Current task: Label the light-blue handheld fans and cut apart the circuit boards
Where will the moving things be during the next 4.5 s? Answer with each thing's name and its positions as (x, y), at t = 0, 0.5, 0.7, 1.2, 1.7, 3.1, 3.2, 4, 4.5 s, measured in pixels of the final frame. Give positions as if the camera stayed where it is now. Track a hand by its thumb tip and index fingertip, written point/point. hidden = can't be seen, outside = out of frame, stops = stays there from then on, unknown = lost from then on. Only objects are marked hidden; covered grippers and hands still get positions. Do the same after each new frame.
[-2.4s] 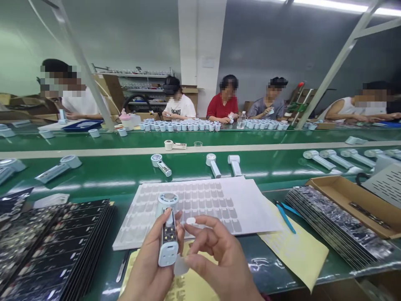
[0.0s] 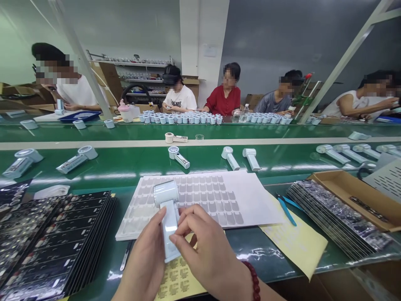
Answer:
light-blue handheld fan: (169, 217) (176, 156) (172, 150) (171, 158) stops
light-blue handheld fan: (179, 156) (179, 156) (179, 156) (183, 156) (181, 184) (151, 237) (154, 237) (152, 249) (171, 222)
left hand: (168, 210)/(172, 205) (172, 160)/(171, 159) (165, 147)/(164, 149) (192, 153)/(189, 156) (182, 174)/(192, 176) (156, 222)/(155, 224) (157, 224)/(158, 223) (168, 238)/(170, 232) (168, 211)/(171, 206)
right hand: (175, 238)/(176, 243) (237, 193)/(233, 181) (237, 198)/(231, 185) (236, 194)/(231, 184) (240, 192)/(240, 186) (154, 263)/(165, 229) (158, 259)/(178, 214) (187, 247)/(191, 254) (174, 246)/(179, 249)

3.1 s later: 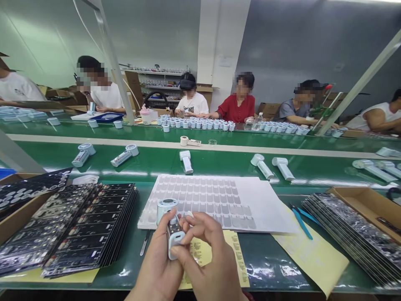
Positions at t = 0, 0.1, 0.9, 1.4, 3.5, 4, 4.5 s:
light-blue handheld fan: (171, 227) (175, 226) (171, 237) (191, 214) (183, 159) stops
light-blue handheld fan: (83, 155) (83, 155) (83, 155) (83, 155) hidden (125, 140) (150, 182)
left hand: (176, 213)/(176, 214) (176, 215)/(179, 214) (186, 229)/(186, 225) (187, 205)/(188, 201) unknown
right hand: (178, 246)/(188, 218) (181, 243)/(199, 207) (203, 240)/(206, 248) (195, 235)/(199, 237) unknown

